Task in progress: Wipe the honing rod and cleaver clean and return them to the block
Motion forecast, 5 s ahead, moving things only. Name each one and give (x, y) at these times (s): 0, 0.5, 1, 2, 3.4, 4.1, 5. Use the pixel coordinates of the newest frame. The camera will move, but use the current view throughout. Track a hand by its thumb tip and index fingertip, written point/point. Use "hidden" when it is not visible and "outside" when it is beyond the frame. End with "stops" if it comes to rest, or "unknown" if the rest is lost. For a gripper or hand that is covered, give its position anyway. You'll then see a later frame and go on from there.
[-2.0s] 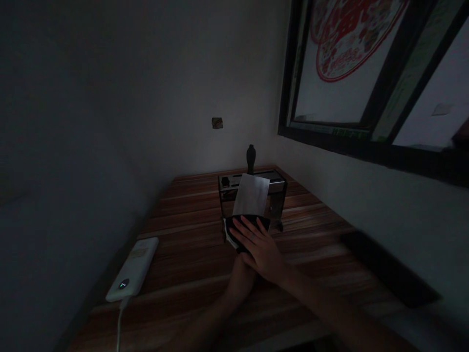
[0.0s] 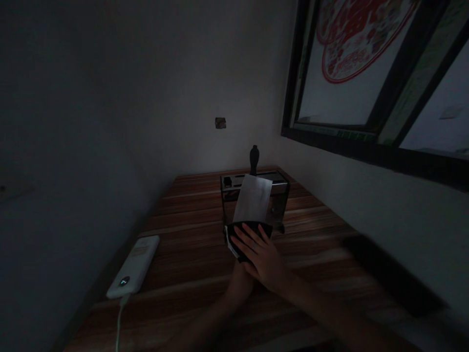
steel cleaver: (249, 214) (250, 212) (249, 215) (246, 222) (250, 212) (253, 206) (247, 222)
black cloth with white edge: (244, 238) (244, 245) (244, 232) (250, 182) (243, 245) (245, 228) (250, 184)
right hand: (246, 259)/(231, 239) (246, 267)/(230, 246) (244, 253)/(231, 232) (249, 200)/(244, 180) (246, 267)/(232, 246) (246, 248)/(234, 228) (249, 203)/(245, 183)

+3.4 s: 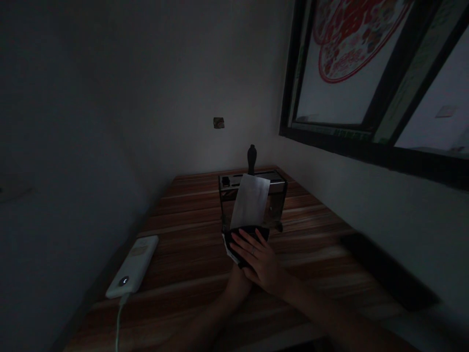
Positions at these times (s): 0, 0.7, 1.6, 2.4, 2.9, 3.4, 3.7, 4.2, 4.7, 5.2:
steel cleaver: (248, 211) (251, 205) (246, 221) (250, 210) (249, 211) (251, 206) (252, 189) (246, 221) (245, 222) (251, 202)
black cloth with white edge: (242, 243) (243, 227) (248, 183) (244, 238) (242, 244) (242, 228) (246, 206) (249, 179) (247, 186) (244, 224)
left hand: (252, 259)/(251, 245) (258, 257)/(260, 249) (260, 253)/(260, 246) (255, 259)/(258, 249) (253, 261)/(253, 248) (259, 258)/(260, 249) (259, 254)/(258, 242) (260, 252)/(259, 245) (260, 253)/(259, 243) (258, 260)/(259, 249)
right hand: (244, 265)/(230, 245) (244, 247)/(233, 227) (247, 202)/(243, 182) (244, 259)/(230, 239) (243, 267)/(230, 246) (242, 249)/(231, 228) (244, 224)/(234, 204) (246, 197)/(242, 177) (245, 206)/(240, 186) (244, 242)/(232, 223)

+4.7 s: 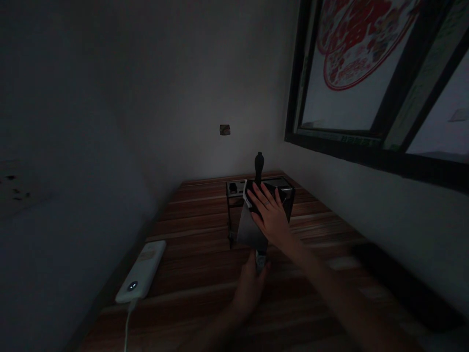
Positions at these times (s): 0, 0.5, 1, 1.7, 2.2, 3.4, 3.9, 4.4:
steel cleaver: (252, 229) (258, 209) (256, 218) (260, 199) (253, 228) (258, 208) (257, 212) (256, 216)
black cloth with white edge: (254, 193) (252, 231) (249, 252) (253, 218) (256, 187) (252, 231) (250, 252) (249, 246)
left hand: (268, 262)/(266, 251) (265, 269)/(266, 258) (262, 271)/(262, 257) (267, 265)/(265, 250) (268, 261)/(266, 254) (265, 268)/(267, 257) unknown
right hand: (252, 213)/(248, 193) (251, 250)/(239, 230) (252, 276)/(237, 255) (252, 236)/(242, 217) (256, 205)/(251, 184) (253, 249)/(241, 229) (252, 275)/(238, 253) (252, 267)/(238, 246)

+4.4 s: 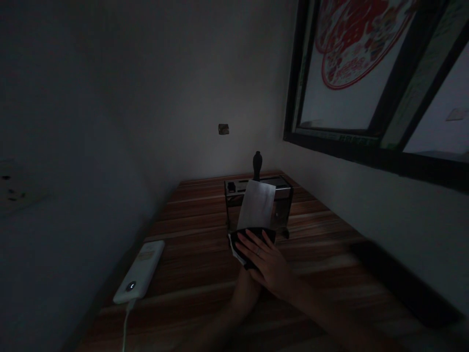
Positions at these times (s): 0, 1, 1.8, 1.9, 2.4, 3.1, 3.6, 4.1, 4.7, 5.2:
steel cleaver: (255, 215) (252, 229) (258, 200) (257, 203) (254, 218) (256, 210) (251, 228) (252, 226) (252, 224) (257, 226)
black cloth with white edge: (248, 245) hidden (252, 221) (251, 226) (248, 254) (249, 233) (254, 195) (256, 189) (294, 235) (286, 235)
left hand: (262, 267)/(262, 255) (266, 260)/(263, 251) (265, 265)/(264, 251) (265, 267)/(265, 253) (261, 271)/(259, 257) (263, 265)/(266, 257) (266, 261)/(264, 252) (267, 260)/(265, 251) (261, 261)/(252, 249) (261, 266)/(255, 255)

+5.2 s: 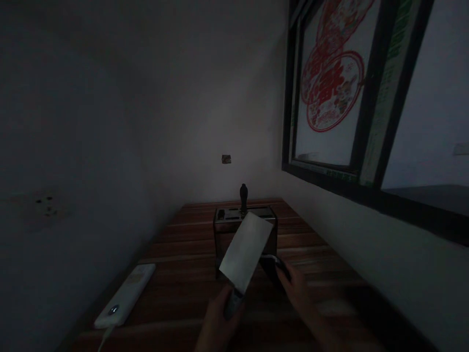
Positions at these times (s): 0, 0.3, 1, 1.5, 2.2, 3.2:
steel cleaver: (244, 255) (243, 255) (238, 195) (254, 153) (259, 177) (248, 184)
black cloth with white edge: (275, 269) (270, 270) (263, 276) (263, 275) (260, 279) (260, 282)
left hand: (242, 301)/(240, 288) (228, 311)/(226, 290) (201, 229)/(204, 229) (231, 150)/(228, 144) (260, 153)/(259, 151) (256, 162)/(260, 157)
right hand: (278, 267)/(274, 259) (276, 271)/(270, 261) (271, 276)/(265, 266) (270, 276)/(265, 266) (269, 281)/(262, 273) (269, 284)/(260, 272)

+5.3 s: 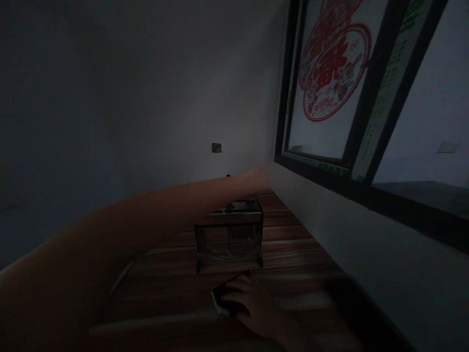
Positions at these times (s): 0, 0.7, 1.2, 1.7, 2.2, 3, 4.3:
steel cleaver: hidden (242, 223) (242, 223) (242, 223) (242, 225) (265, 215) (291, 220)
black-framed knife block with honing rod: (229, 236) (229, 236) (229, 236) (229, 236) (229, 231) (251, 223) (279, 228)
right hand: (234, 319)/(219, 298) (227, 321)/(221, 294) (271, 220)/(270, 211) (262, 229)/(255, 205) (260, 227)/(254, 207) (283, 219)/(277, 203) (308, 221)/(304, 214)

